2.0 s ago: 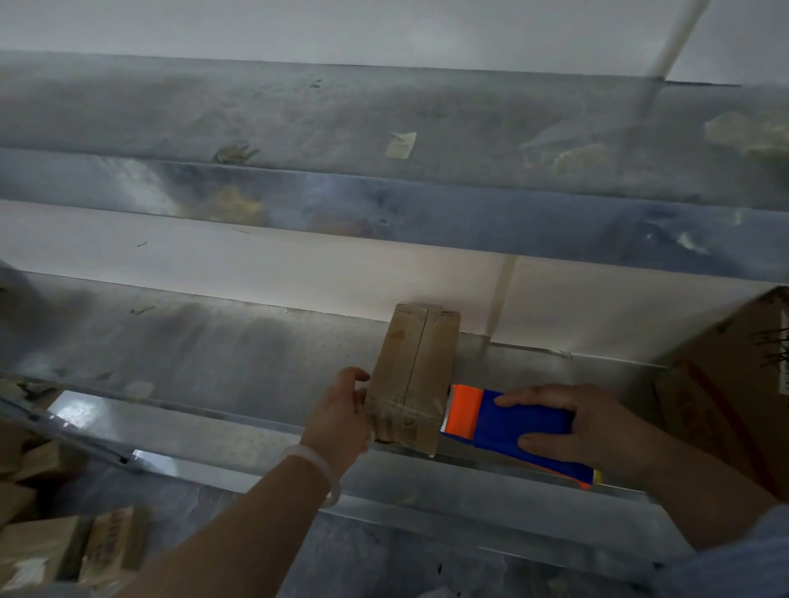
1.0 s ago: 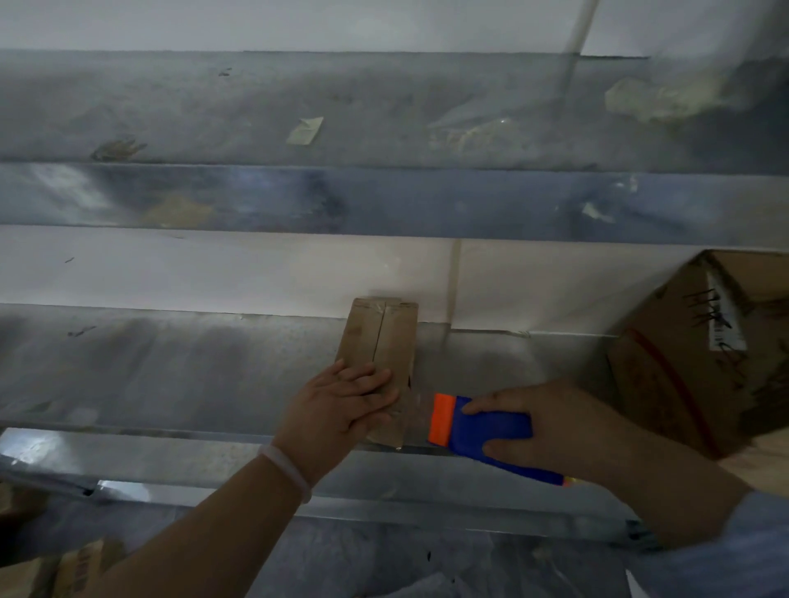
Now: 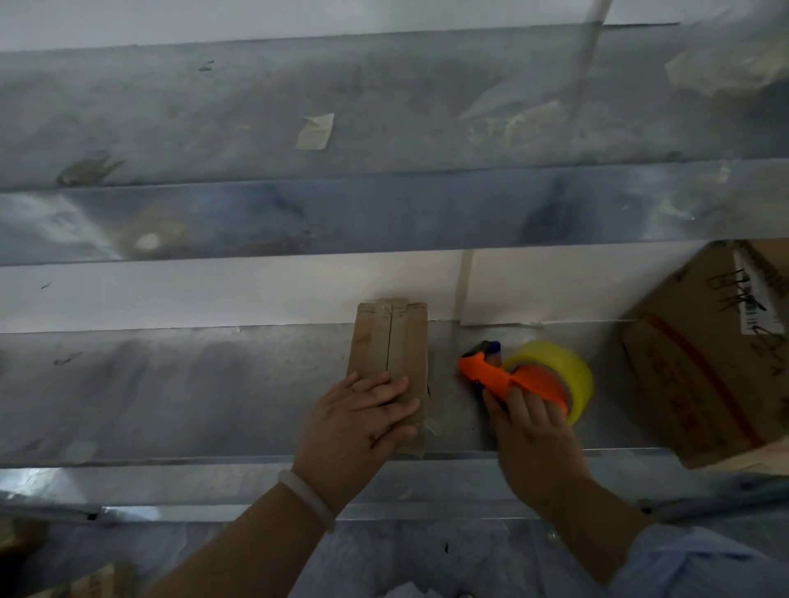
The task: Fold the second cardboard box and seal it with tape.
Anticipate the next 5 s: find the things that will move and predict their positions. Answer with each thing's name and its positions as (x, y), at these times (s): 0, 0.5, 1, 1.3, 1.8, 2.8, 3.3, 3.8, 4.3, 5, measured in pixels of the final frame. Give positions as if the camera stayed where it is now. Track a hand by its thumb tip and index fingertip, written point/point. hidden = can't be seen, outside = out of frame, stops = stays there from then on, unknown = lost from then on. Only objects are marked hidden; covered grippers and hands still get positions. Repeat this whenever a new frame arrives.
small plain cardboard box: (390, 367) (388, 369) (382, 373) (386, 374) (380, 370) (377, 404) (365, 393) (357, 383) (378, 368) (380, 363)
blue and orange tape dispenser: (528, 382) (509, 392) (509, 392) (509, 392) (509, 392) (509, 392) (509, 392) (509, 392) (509, 392) (512, 399)
left hand: (412, 424)/(416, 403) (413, 424)/(411, 397) (389, 429)/(389, 400) (372, 423)/(379, 390) (383, 394)/(359, 359) (323, 363)/(302, 333) (319, 378)/(292, 342) (355, 403)/(332, 362) (377, 390)/(335, 343) (513, 394)/(519, 399)
right hand: (510, 439)/(500, 404) (426, 400)/(407, 394) (401, 426)/(399, 391) (413, 429)/(408, 388) (387, 397)/(408, 362) (417, 403)/(403, 388) (404, 383)/(427, 352) (359, 414)/(416, 354) (544, 352)/(555, 317) (563, 389)/(553, 371)

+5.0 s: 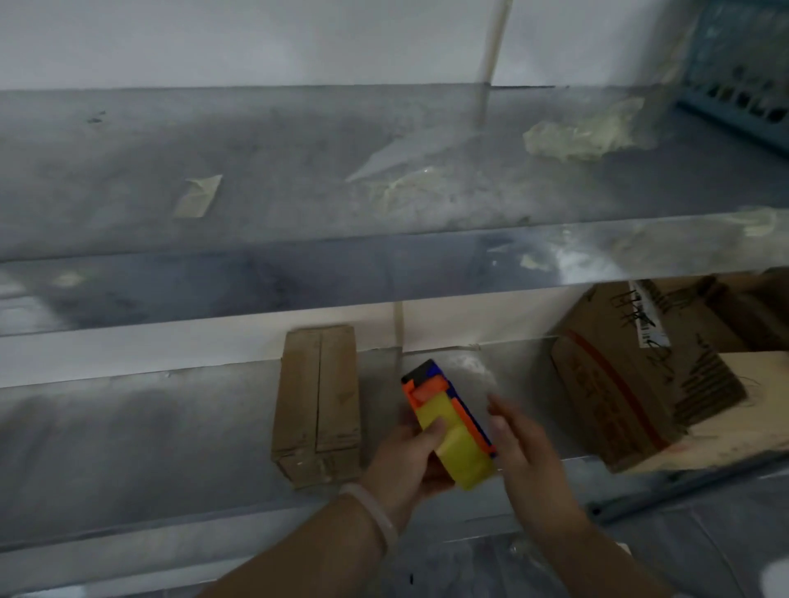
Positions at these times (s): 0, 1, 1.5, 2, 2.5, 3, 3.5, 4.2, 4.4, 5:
blue and orange tape dispenser: (450, 425) (426, 472) (417, 487) (452, 462) (423, 444) (426, 441) (478, 441) (470, 379) (472, 392) (450, 417)
left hand: (449, 421)/(457, 425) (335, 390)/(367, 408) (335, 435)/(351, 448) (239, 435)/(250, 443) (267, 436)/(273, 446) (332, 449)/(335, 423) (332, 448)/(337, 429) stops
right hand: (495, 412)/(486, 395) (451, 461)/(437, 436) (436, 482)/(421, 457) (469, 466)/(449, 441) (429, 453)/(414, 430) (435, 453)/(422, 430) (473, 445)/(459, 428) (461, 409)/(436, 368) (484, 433)/(453, 394) (376, 421)/(382, 406)

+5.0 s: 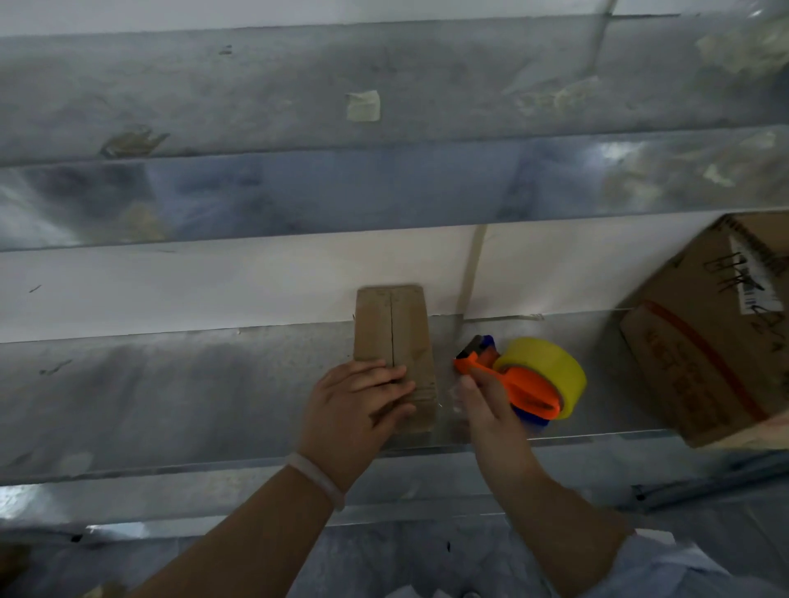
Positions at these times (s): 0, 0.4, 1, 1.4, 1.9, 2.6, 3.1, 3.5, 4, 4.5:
small plain cardboard box: (394, 358) (393, 358) (385, 354) (383, 353) (382, 348) (381, 351) (382, 349) (384, 348) (378, 387) (363, 387)
left hand: (414, 401)/(413, 383) (413, 402)/(411, 384) (398, 406)/(398, 384) (366, 400)/(375, 361) (372, 372)/(371, 352) (344, 371)/(369, 355) (369, 363)/(375, 344) (364, 364)/(363, 347) (360, 383)/(346, 350) (373, 392)/(368, 363)
right hand: (456, 376)/(455, 365) (438, 382)/(421, 377) (419, 401)/(415, 366) (428, 400)/(416, 363) (404, 371)/(416, 348) (413, 370)/(415, 347) (412, 369)/(412, 347) (419, 364)/(414, 346) (423, 387)/(423, 373) (389, 394)/(393, 346)

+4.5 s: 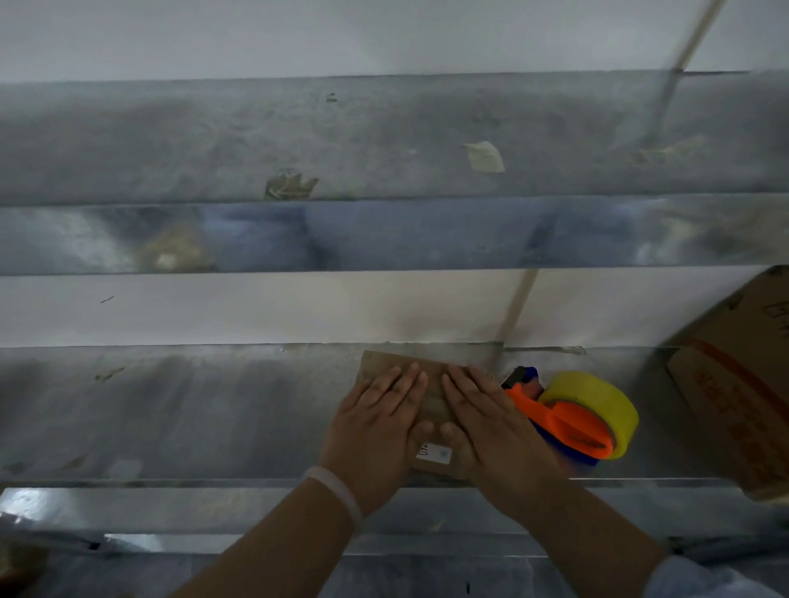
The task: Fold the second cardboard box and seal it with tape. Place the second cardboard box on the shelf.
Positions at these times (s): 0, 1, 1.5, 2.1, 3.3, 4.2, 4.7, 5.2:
small plain cardboard box: (429, 413) (424, 403) (436, 425) (321, 446) outside outside outside hidden
left hand: (427, 418)/(418, 388) (382, 379)/(375, 341) (396, 445)/(359, 391) (260, 461)/(239, 443) outside outside outside outside/(550, 585)
right hand: (445, 421)/(445, 372) (474, 386)/(485, 350) (470, 390)/(477, 368) (371, 385)/(368, 365) outside outside outside/(28, 431) outside

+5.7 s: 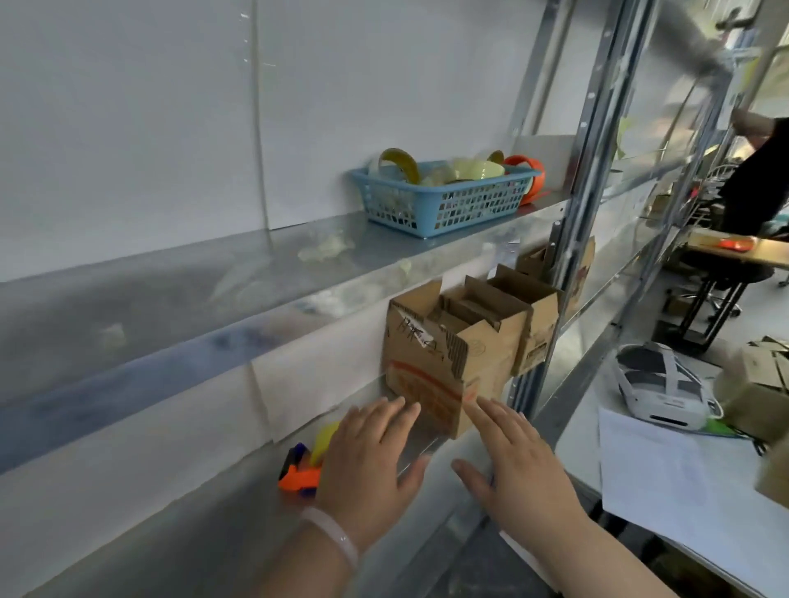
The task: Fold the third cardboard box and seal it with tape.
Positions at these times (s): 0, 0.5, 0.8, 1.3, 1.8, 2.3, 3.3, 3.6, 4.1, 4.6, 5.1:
cardboard box with red print and black scribble: (446, 358) (441, 371) (430, 388) (431, 390) (433, 389) (445, 388) (447, 377) (450, 378) (447, 380) (449, 379) (453, 379)
left hand: (426, 456)/(416, 408) (412, 398)/(405, 369) (401, 379)/(362, 339) (409, 367)/(391, 332) (405, 354)/(398, 344) (394, 377)/(409, 371) (405, 384)/(410, 348) (414, 378)/(417, 358) (405, 365)/(407, 341) (409, 332)/(409, 326) (407, 323)/(407, 333)
right hand: (453, 463)/(465, 403) (451, 359)/(449, 338) (466, 379)/(454, 362) (465, 330)/(453, 347) (478, 335)/(490, 343) (487, 353)/(479, 339) (461, 304)/(471, 302) (467, 315)/(467, 295) (516, 332)/(522, 316) (517, 333)/(511, 317) (488, 361)/(483, 341)

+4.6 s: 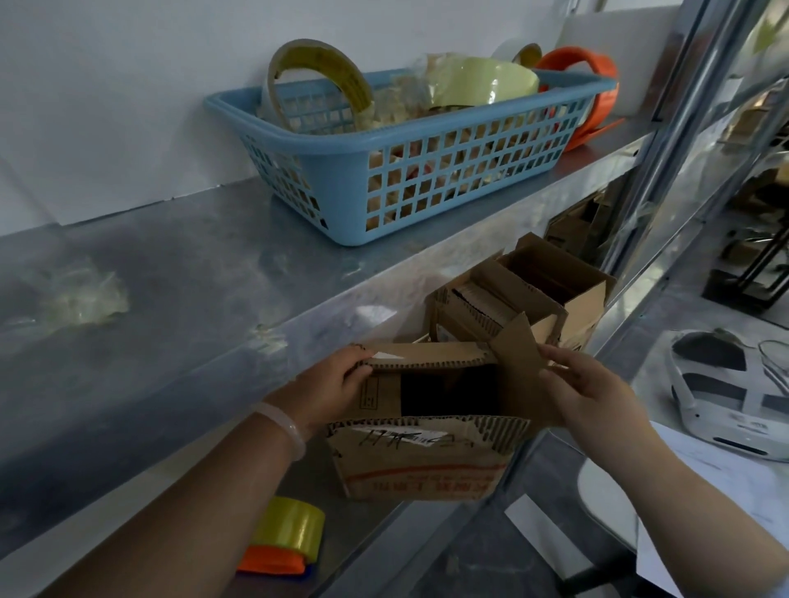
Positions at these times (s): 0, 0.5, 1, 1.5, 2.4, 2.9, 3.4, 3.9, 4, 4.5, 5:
blue and orange tape dispenser: (279, 540) (279, 540) (279, 540) (259, 545) outside (320, 473) (393, 433) (363, 424) (354, 423) (365, 398) (365, 387)
cardboard box with red print and black scribble: (432, 419) (432, 437) (423, 442) (377, 441) (321, 493) (342, 508) stops
left hand: (370, 357)/(375, 341) (362, 352)/(368, 359) (373, 437)/(373, 401) (245, 541)/(231, 560) outside (232, 542)/(285, 472) (299, 486)/(305, 457) (264, 435)/(282, 430) (258, 445)/(271, 431) (160, 485)/(177, 477) (178, 520)/(180, 535)
right hand: (538, 368)/(530, 340) (484, 434)/(480, 386) (453, 439)/(441, 375) (405, 425)/(384, 375) (342, 467)/(316, 401) (355, 442)/(308, 472) (403, 375)/(367, 360) (369, 404)/(327, 375) (361, 406)/(316, 374) (369, 391)/(317, 361) (351, 385)/(304, 360)

